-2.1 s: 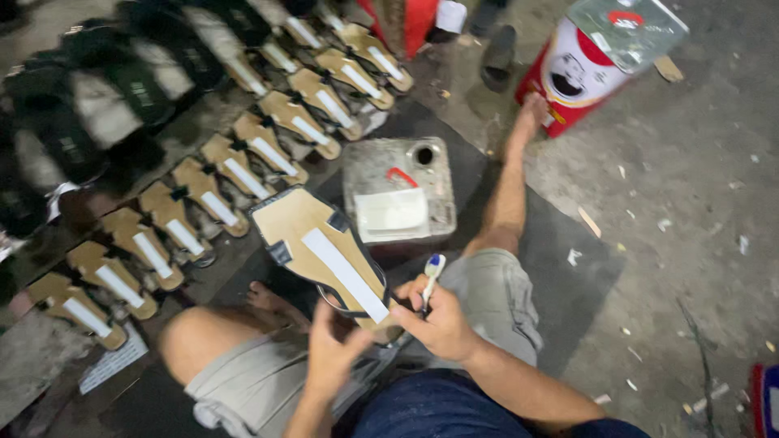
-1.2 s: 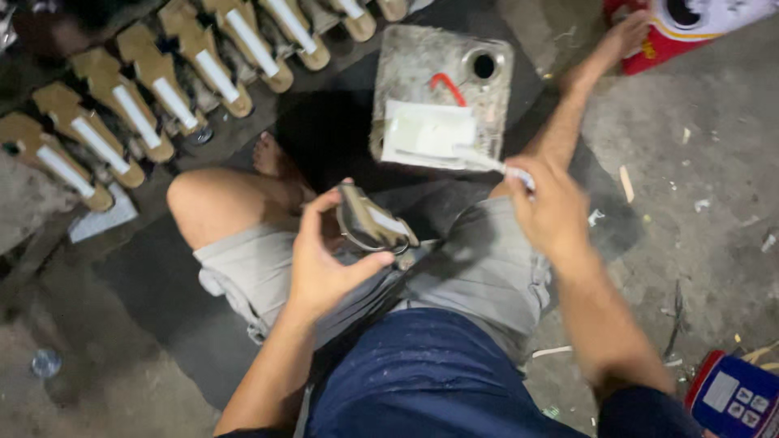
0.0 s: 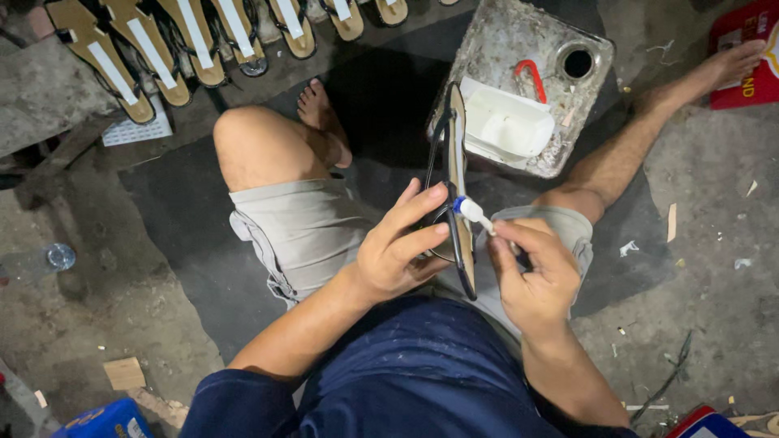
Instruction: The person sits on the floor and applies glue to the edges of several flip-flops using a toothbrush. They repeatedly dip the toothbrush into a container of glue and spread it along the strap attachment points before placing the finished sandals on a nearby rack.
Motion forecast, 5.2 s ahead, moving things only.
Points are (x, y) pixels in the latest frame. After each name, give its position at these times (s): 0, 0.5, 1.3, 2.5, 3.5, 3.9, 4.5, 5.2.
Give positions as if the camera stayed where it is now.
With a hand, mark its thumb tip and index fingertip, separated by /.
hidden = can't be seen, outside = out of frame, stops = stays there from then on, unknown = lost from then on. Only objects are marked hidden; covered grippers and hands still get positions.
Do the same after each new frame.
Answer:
white and blue toothbrush: (489, 226) (495, 236) (498, 257) (506, 267) (513, 271) (521, 280) (525, 279) (505, 280)
tan flip-flop with black straps and white strip: (458, 189) (455, 193) (460, 198) (472, 243) (469, 289) (467, 296) (468, 290) (460, 292)
left hand: (459, 260)/(443, 226) (461, 254)/(447, 229) (466, 263)/(449, 226) (467, 308)/(448, 205) (440, 321)/(464, 204) (433, 299)/(459, 195) (433, 292)/(450, 189) (409, 291)/(442, 179)
right hand: (496, 241)/(500, 227) (500, 243)/(506, 234) (499, 262)/(508, 252) (508, 270)/(519, 260) (518, 271)/(522, 260) (527, 274)/(529, 265) (534, 273)/(535, 269) (514, 271)/(514, 261)

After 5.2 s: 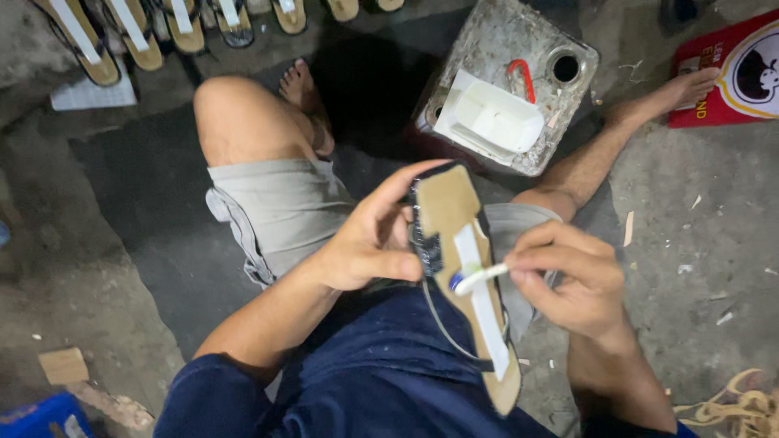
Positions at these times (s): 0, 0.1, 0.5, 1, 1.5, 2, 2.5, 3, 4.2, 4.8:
white and blue toothbrush: (503, 269) (498, 251) (561, 259) (539, 240) (529, 167) (539, 142) (509, 193) (511, 202) (474, 258) (482, 264)
tan flip-flop with black straps and white strip: (467, 277) (465, 278) (423, 219) (434, 154) (405, 132) (407, 170) (474, 199) (479, 190) (443, 142) (450, 145)
left hand: (418, 275)/(451, 162) (416, 278)/(451, 167) (346, 199)/(390, 120) (381, 159)/(418, 149) (368, 161)/(413, 142) (364, 179)/(420, 179) (425, 223)/(462, 200) (426, 226)/(467, 189) (402, 219)/(426, 150) (413, 212)/(435, 148)
right hand: (511, 260)/(514, 250) (512, 243)/(514, 234) (510, 280)/(504, 250) (477, 254)/(477, 230) (529, 177)/(535, 164) (546, 145)/(547, 138) (518, 205)/(521, 190) (517, 206)/(523, 196) (477, 256)/(484, 247) (490, 265)/(494, 256)

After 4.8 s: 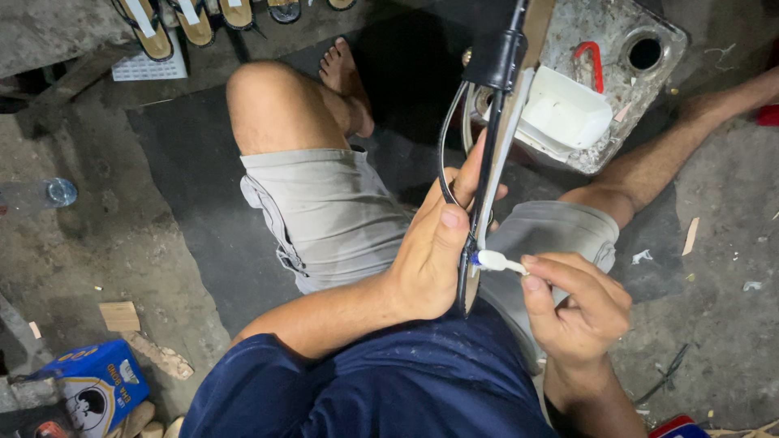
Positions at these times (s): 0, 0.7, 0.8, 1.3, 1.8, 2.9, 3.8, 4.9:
white and blue toothbrush: (521, 268) (513, 262) (503, 274) (487, 330) (547, 270) (606, 113) (509, 257) (518, 260)
tan flip-flop with black straps and white strip: (499, 140) (498, 151) (494, 152) (457, 154) (481, 212) (470, 181) (490, 166) (504, 198)
left hand: (451, 214)/(481, 141) (448, 205)/(483, 140) (444, 197)/(476, 142) (383, 169)/(435, 152) (458, 235)/(448, 205) (471, 214)/(442, 170) (481, 216)/(466, 225) (485, 242)/(481, 190)
right hand: (529, 269)/(535, 260) (519, 265)/(526, 255) (509, 274)/(516, 266) (485, 261)/(510, 252) (508, 266)/(529, 248) (621, 132)/(617, 126) (515, 263)/(519, 251) (522, 261)/(531, 250)

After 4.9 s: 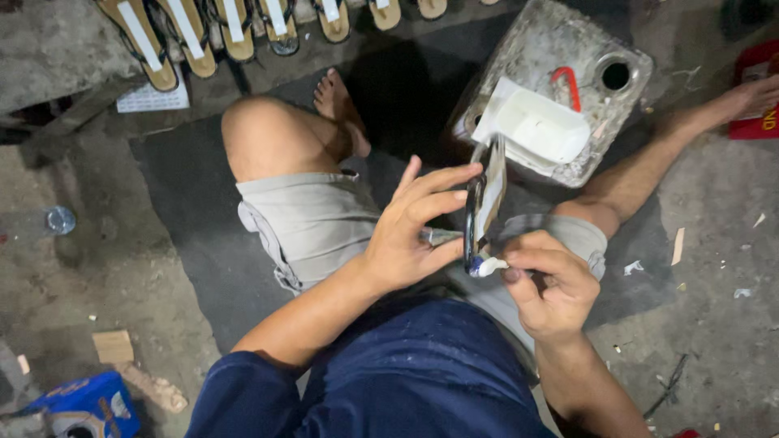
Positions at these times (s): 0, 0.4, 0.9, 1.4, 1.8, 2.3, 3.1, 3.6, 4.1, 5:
white and blue toothbrush: (504, 264) (554, 196) (561, 215) (570, 216) (563, 230) (556, 235) (534, 242) (531, 219) (596, 158) (512, 223)
tan flip-flop with black straps and white strip: (486, 204) (484, 240) (496, 254) (490, 266) (479, 265) (478, 265) (478, 251) (479, 240) (438, 220) (476, 219)
left hand: (472, 248)/(463, 197) (452, 248)/(478, 193) (468, 265)/(506, 210) (468, 267)/(505, 212) (465, 262)/(503, 204) (468, 252)/(506, 196) (462, 226)/(497, 170) (453, 205)/(482, 161) (408, 159)/(469, 175) (450, 188)/(477, 158)
right hand: (508, 265)/(515, 254) (557, 213)/(570, 201) (561, 224)/(579, 215) (572, 222)/(587, 213) (566, 230)/(578, 224) (558, 235)/(571, 227) (540, 236)/(550, 235) (540, 222)/(546, 218) (587, 163)/(591, 156) (518, 231)/(521, 217)

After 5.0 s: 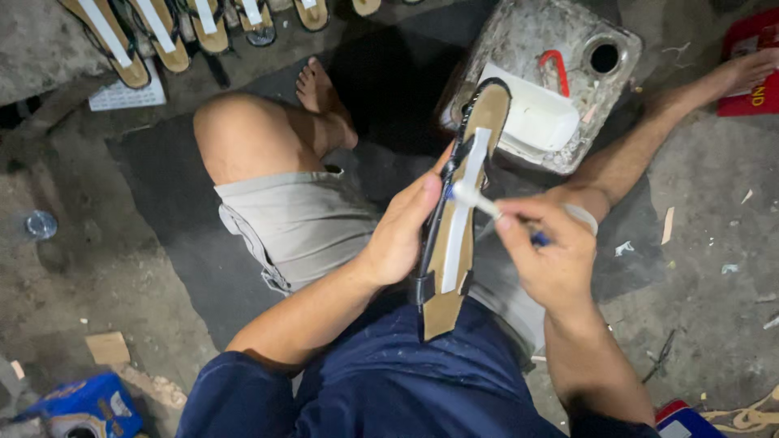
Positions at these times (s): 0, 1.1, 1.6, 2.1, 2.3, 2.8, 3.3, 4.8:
white and blue toothbrush: (497, 212) (475, 270) (582, 166) (688, 83) (667, 36) (449, 54) (485, 37) (538, 112)
tan flip-flop with black straps and white strip: (460, 209) (438, 194) (426, 149) (466, 151) (456, 144) (363, 192) (88, 158) (77, 88)
left hand: (433, 178)/(460, 146) (414, 163)/(433, 128) (340, 172)/(392, 100) (395, 303)/(405, 265) (310, 255)/(287, 227) (285, 225)/(229, 181) (186, 173)/(117, 180) (151, 96)/(87, 104)
right hand: (502, 220)/(506, 206) (480, 269)/(485, 261) (544, 246)/(532, 189) (597, 153)/(581, 150) (571, 113)/(575, 135) (405, 142)/(436, 127) (449, 101)/(470, 88) (497, 150)/(519, 138)

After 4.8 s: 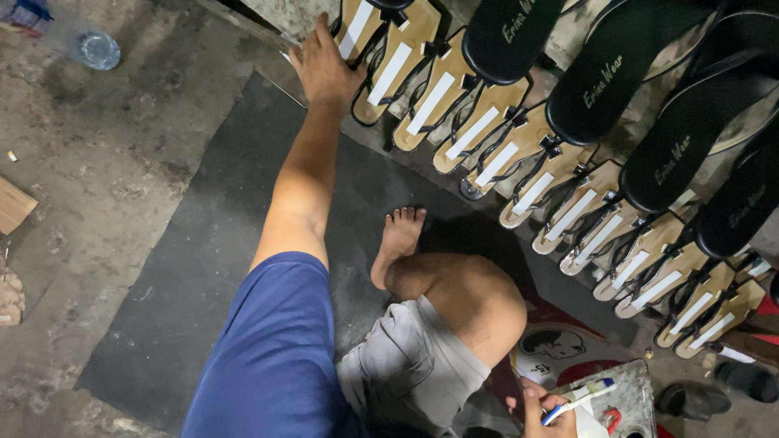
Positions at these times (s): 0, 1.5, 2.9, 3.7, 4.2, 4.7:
white and blue toothbrush: (577, 402) (545, 412) outside outside outside outside
tan flip-flop with black straps and white strip: (357, 27) (348, 66) hidden hidden hidden hidden
left hand: (365, 65)/(321, 9) outside outside/(591, 427) outside outside outside
right hand: (531, 387)/(549, 396) (505, 395)/(514, 404) outside outside outside outside

